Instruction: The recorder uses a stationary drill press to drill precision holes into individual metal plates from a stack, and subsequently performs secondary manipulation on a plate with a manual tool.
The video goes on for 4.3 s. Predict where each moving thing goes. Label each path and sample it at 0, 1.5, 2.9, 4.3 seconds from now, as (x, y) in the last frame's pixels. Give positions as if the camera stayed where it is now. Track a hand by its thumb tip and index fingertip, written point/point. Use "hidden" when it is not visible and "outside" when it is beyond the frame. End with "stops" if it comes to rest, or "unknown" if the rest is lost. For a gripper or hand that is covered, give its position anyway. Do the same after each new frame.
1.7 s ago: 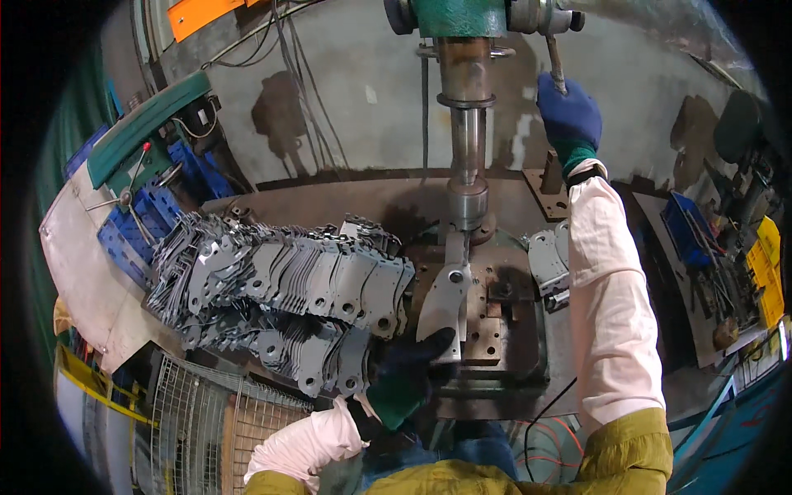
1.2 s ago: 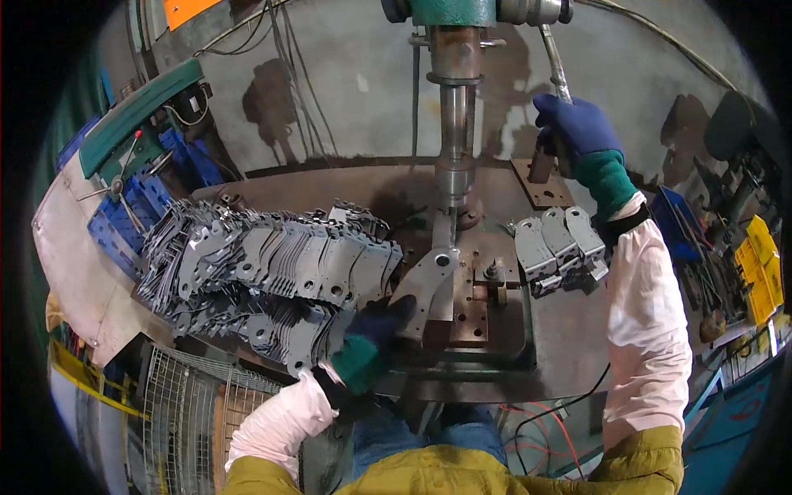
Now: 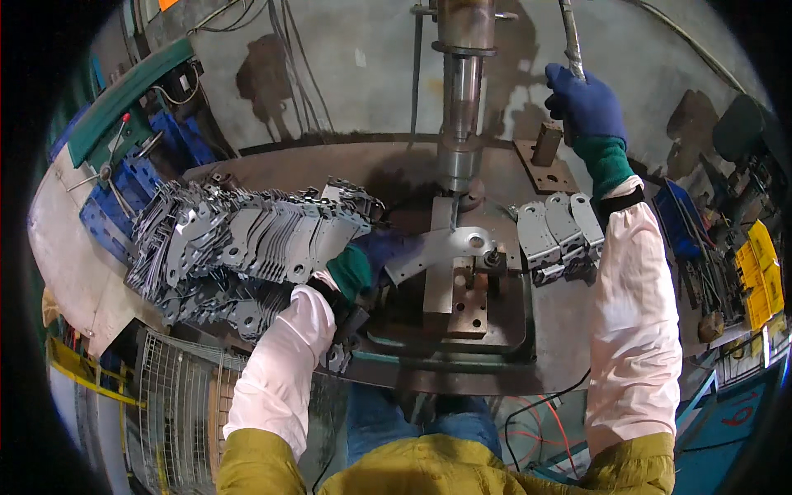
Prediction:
right hand: (551, 66)/(551, 89) (552, 48)/(555, 67) (555, 44)/(560, 59) (547, 44)/(557, 64)

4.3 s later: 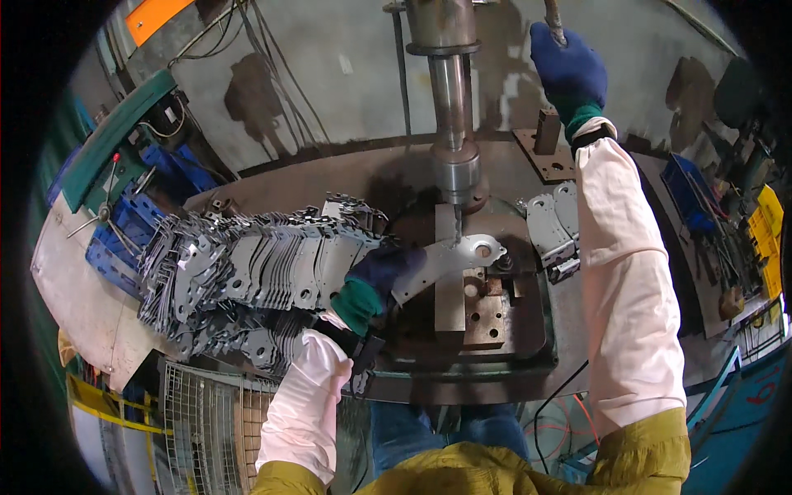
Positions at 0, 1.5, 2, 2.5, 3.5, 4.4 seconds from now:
curved gray metal plate with holes: (442, 261) (431, 235) stops
left hand: (406, 281)/(419, 257) (402, 249)/(407, 236) (395, 250)/(407, 233) (397, 254)/(411, 237) (402, 256)/(413, 234) (398, 250)/(411, 232)
right hand: (534, 25)/(547, 46) (546, 44)/(547, 70) (545, 46)/(548, 68) (543, 37)/(549, 53) (538, 29)/(548, 49) (543, 26)/(547, 43)

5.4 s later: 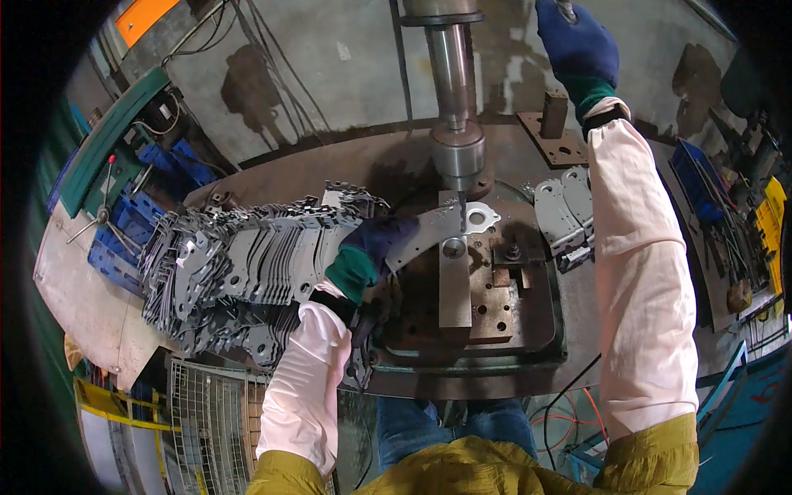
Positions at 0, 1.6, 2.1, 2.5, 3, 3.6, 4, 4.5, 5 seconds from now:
curved gray metal plate with holes: (434, 226) (404, 258) (443, 276) (445, 273) (445, 240) (445, 241) (444, 247) stops
drill press feed lever: (568, 15) (586, 43) (586, 43) (586, 43) (586, 43) (574, 28) (567, 17) (573, 14) (573, 12)
left hand: (403, 248)/(413, 225) (391, 251)/(404, 246) (471, 336)/(482, 309) (414, 290)/(425, 227) (425, 267)/(428, 231) (422, 269)/(430, 232) (419, 267)/(423, 240) (419, 267)/(424, 238) (417, 268)/(419, 243)
right hand: outside/(549, 18) (581, 158)/(565, 143) (488, 319)/(481, 258) (496, 293)/(490, 239) (625, 101)/(636, 68) (545, 22)/(543, 41) (545, 8)/(551, 24) (548, 5)/(553, 24) (552, 1)/(561, 19)

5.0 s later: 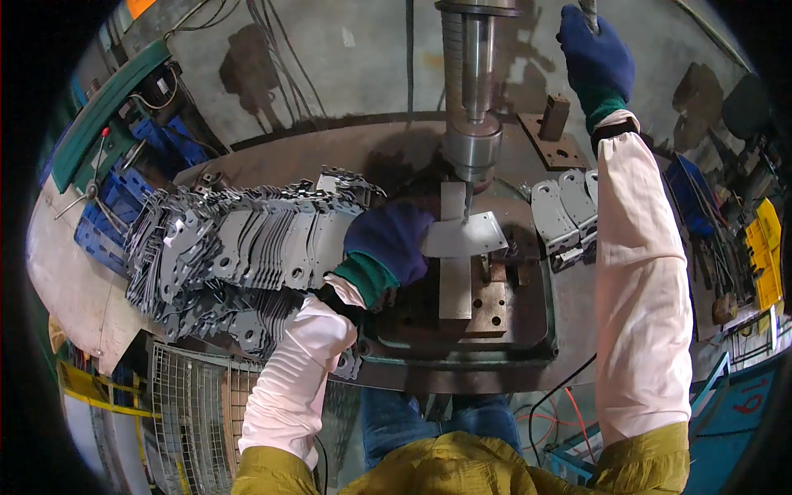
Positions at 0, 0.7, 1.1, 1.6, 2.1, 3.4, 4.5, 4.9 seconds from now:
curved gray metal plate with holes: (445, 239) (445, 239) (444, 239) (445, 239) (443, 238) (422, 239) stops
left hand: (413, 259)/(417, 234) (415, 260)/(420, 233) (416, 258)/(422, 231) (415, 258)/(420, 233) (415, 247)/(422, 228) (398, 239)/(403, 227) stops

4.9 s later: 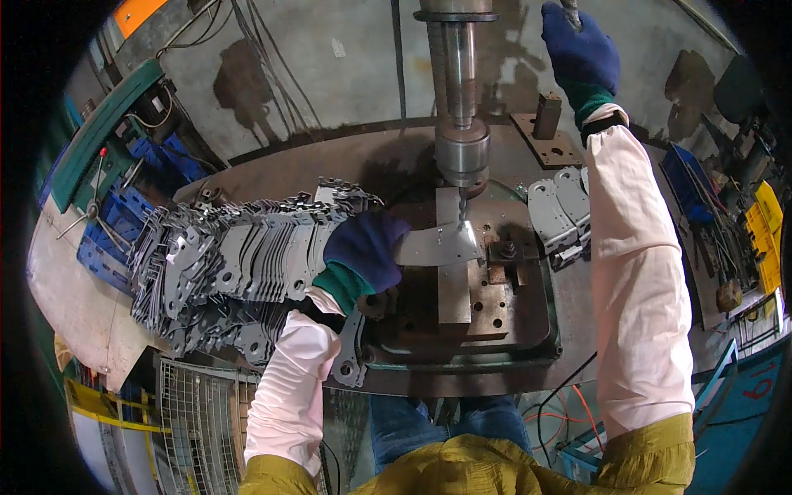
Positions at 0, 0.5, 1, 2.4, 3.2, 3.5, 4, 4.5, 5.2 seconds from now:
curved gray metal plate with holes: (420, 247) (418, 248) (418, 248) (423, 221) stops
drill press feed lever: (573, 20) (573, 19) (570, 17) (585, 38) (571, 27) stops
left hand: (397, 248)/(402, 231) (394, 252)/(399, 237) (396, 249)/(401, 232) (400, 234)/(405, 216) (397, 232)/(404, 211) (397, 235)/(402, 215) (398, 236)/(403, 211) (397, 226)/(402, 211) (397, 228)/(403, 213)
right hand: (550, 5)/(561, 26) (549, 4)/(559, 22) (548, 2)/(559, 20) (557, 32)/(562, 65) (548, 14)/(557, 34) (544, 9)/(553, 34) (542, 10)/(552, 29) (547, 4)/(558, 24) (548, 3)/(558, 23)

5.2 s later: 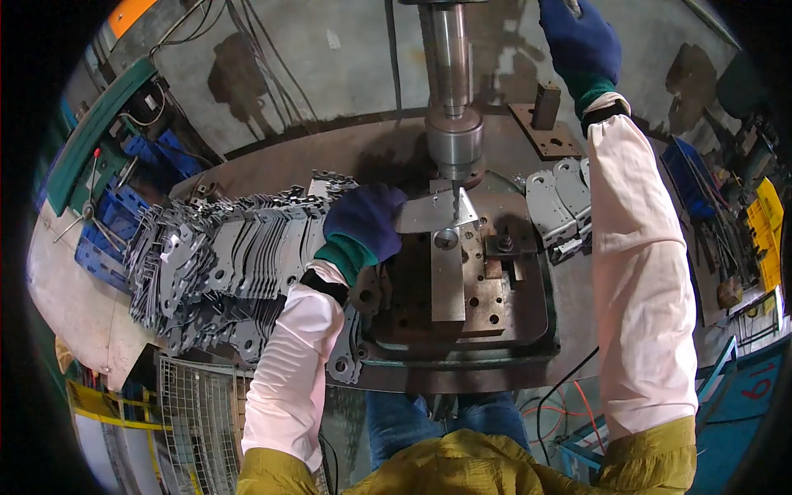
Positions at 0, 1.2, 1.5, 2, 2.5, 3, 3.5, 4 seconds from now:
left hand: (392, 221)/(398, 205) (393, 218)/(398, 202) (391, 223)/(397, 205) (384, 219)/(391, 203) (376, 218)/(390, 198) (380, 212)/(391, 192) (384, 207)/(394, 191) (386, 207)/(390, 195)
right hand: outside/(558, 11) outside/(551, 11) outside/(550, 10) (538, 22)/(551, 48) (541, 15)/(553, 42) (544, 2)/(552, 29) outside/(555, 15) outside/(558, 16)

